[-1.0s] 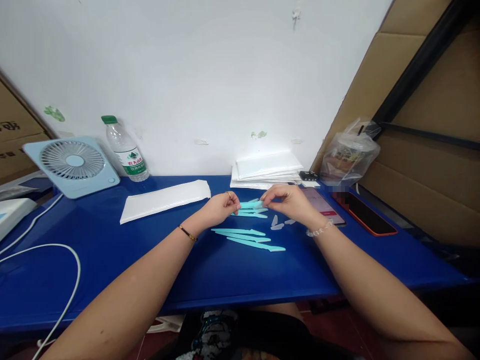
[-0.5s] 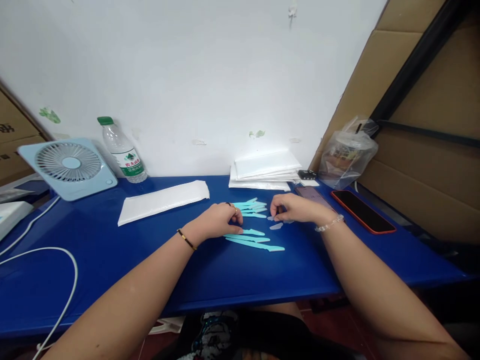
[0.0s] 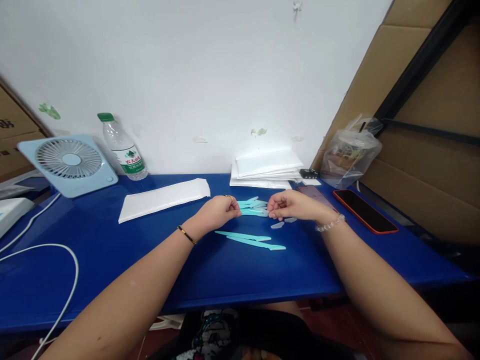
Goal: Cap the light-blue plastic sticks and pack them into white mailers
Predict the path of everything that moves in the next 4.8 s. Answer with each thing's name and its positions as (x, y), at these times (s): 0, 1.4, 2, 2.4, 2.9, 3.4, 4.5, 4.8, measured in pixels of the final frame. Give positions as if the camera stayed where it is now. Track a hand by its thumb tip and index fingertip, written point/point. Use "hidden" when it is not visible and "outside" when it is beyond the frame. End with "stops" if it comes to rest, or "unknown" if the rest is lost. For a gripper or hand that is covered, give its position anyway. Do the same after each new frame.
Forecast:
bunch of light-blue plastic sticks: (252, 205) (252, 205) (252, 205) (252, 205) (252, 205) (252, 205) (246, 212) (247, 218)
light-blue plastic stick: (244, 236) (246, 196) (247, 198) (249, 202) hidden hidden hidden hidden
light-blue plastic stick: (257, 243) (257, 243) (257, 243) (257, 243) (257, 243) (253, 225) hidden hidden
clear plastic cap: (277, 225) (269, 184) (272, 190) (261, 200) hidden hidden hidden hidden
clear plastic cap: (290, 220) (290, 220) (290, 220) (290, 220) (290, 218) (280, 213) hidden hidden
left hand: (241, 213)/(237, 216) (244, 201)/(233, 213) (238, 200)/(232, 214) (243, 205)/(235, 218) (241, 208)/(245, 203) (247, 224)/(245, 229) (241, 219)/(239, 210) (238, 220)/(239, 216)
right hand: (270, 218)/(270, 215) (276, 182)/(271, 179) (277, 187)/(275, 186) (267, 198)/(263, 199) (290, 218)/(289, 214) (285, 215)/(284, 214) (247, 224)/(243, 205) (253, 224)/(249, 217)

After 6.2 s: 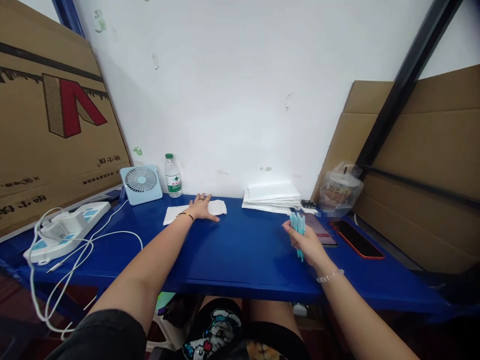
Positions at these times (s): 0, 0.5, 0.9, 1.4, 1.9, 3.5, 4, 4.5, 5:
white padded mailer: (195, 211) (230, 203) (255, 220) (253, 224) (234, 227) (216, 198) stops
white padded mailer: (273, 190) (273, 190) hidden hidden hidden (271, 191) (261, 226) (260, 224) (259, 212)
bunch of light-blue plastic sticks: (299, 231) (309, 195) (277, 172) hidden hidden hidden hidden hidden hidden
left hand: (220, 222)/(213, 197) (237, 201)/(242, 195) (253, 212)/(266, 206) (249, 214)/(266, 208) (251, 215)/(265, 216) (203, 191)/(194, 187) (247, 218)/(246, 197) (241, 226)/(247, 215) (245, 205)/(252, 195)
right hand: (286, 224)/(287, 225) (305, 176)/(300, 193) (266, 160)/(264, 174) (253, 181)/(254, 186) (268, 207)/(264, 199) (294, 191)/(294, 188) (291, 214)/(295, 218) (283, 217)/(281, 217) (267, 229)/(263, 206)

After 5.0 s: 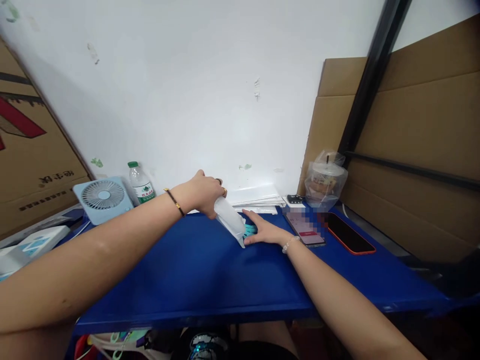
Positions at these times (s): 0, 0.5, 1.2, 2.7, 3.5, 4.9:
white padded mailer: (231, 221) (216, 219) (198, 201) (221, 230) (162, 233) (162, 233)
bunch of light-blue plastic sticks: (249, 230) (232, 240) (225, 246) (224, 245) (224, 245) (234, 236)
left hand: (214, 216)/(223, 202) (213, 205)/(221, 195) (183, 184)/(191, 170) (198, 231)/(204, 220) (210, 239)/(209, 215) (242, 243)/(241, 224)
right hand: (245, 238)/(242, 210) (236, 244)/(235, 221) (238, 242)/(233, 231) (236, 242)/(236, 235) (279, 228)/(274, 221) (243, 233)/(241, 221)

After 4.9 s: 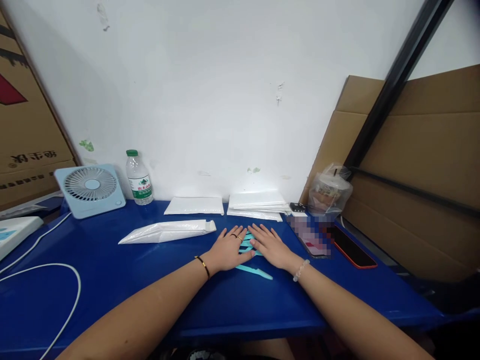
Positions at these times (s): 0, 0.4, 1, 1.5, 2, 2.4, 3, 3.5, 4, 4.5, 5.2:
bunch of light-blue plastic sticks: (247, 243) (258, 239) stops
left hand: (253, 251)/(249, 230) (239, 234)/(240, 235) (248, 235)/(244, 232) (247, 233)/(243, 233) (246, 234)/(244, 232) (250, 240)/(245, 240) (245, 234)/(244, 230) (247, 233)/(247, 230) (254, 239)/(247, 243) (241, 231)/(240, 230) (248, 234)/(245, 236)
right hand: (254, 239)/(250, 226) (254, 233)/(255, 232) (263, 231)/(264, 231) (266, 228)/(269, 229) (264, 229)/(264, 227) (265, 239)/(265, 236) (269, 239)/(269, 236) (269, 244)/(268, 243) (267, 234)/(268, 234) (269, 234)/(269, 232) (271, 233)/(274, 232)

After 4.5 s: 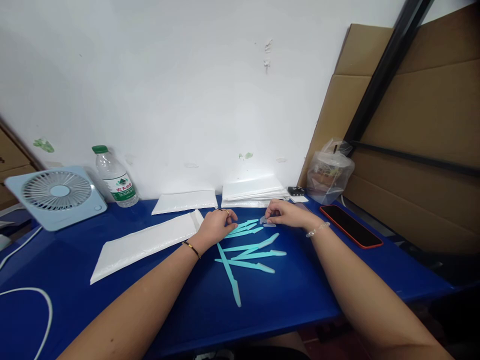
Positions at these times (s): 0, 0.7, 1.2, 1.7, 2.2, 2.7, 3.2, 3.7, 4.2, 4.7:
light-blue plastic stick: (245, 264) (245, 264) (245, 264) (245, 264) (245, 264) (245, 264) (245, 264) (245, 264) (245, 264) (254, 247)
light-blue plastic stick: (229, 274) (229, 274) (233, 283) (243, 222) hidden hidden hidden hidden hidden hidden
light-blue plastic stick: (255, 247) (255, 247) (255, 247) (255, 247) (255, 247) (251, 240) (244, 226) hidden hidden hidden
light-blue plastic stick: (259, 255) (259, 255) (259, 255) (259, 255) (259, 255) (259, 255) (259, 255) (247, 243) (247, 226) hidden
left hand: (236, 224)/(235, 223) (244, 226)/(242, 229) (226, 267)/(230, 259) (238, 227)/(233, 227) (244, 236)/(242, 219) (252, 229)/(251, 228) (240, 225)/(241, 224) (249, 227)/(249, 222) (240, 225)/(245, 221) (249, 248)/(247, 251)
right hand: (267, 224)/(267, 221) (269, 222)/(272, 221) (268, 217)/(269, 218) (261, 223)/(259, 224) (270, 223)/(273, 219) (272, 238)/(272, 234) (270, 223)/(271, 220) (270, 247)/(270, 244) (272, 221)/(271, 221) (267, 220)/(266, 224)

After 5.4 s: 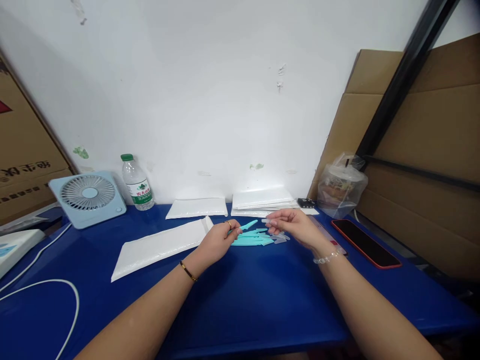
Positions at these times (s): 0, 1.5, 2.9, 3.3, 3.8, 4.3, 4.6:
light-blue plastic stick: (243, 228) (252, 261) stops
light-blue plastic stick: hidden hidden (250, 229) (254, 253) stops
clear plastic cap: hidden (283, 245) (283, 245) (281, 247) (279, 238) (277, 227) (271, 223)
left hand: (241, 228)/(239, 236) (241, 235)/(242, 233) (239, 227)/(243, 231) (245, 245)/(245, 243) (243, 237)/(241, 243) (239, 232)/(238, 239) (241, 231)/(241, 237)
right hand: (272, 221)/(269, 220) (280, 230)/(279, 232) (269, 220)/(270, 227) (285, 250)/(285, 246) (280, 239)/(278, 240) (278, 222)/(280, 228) (273, 220)/(276, 228)

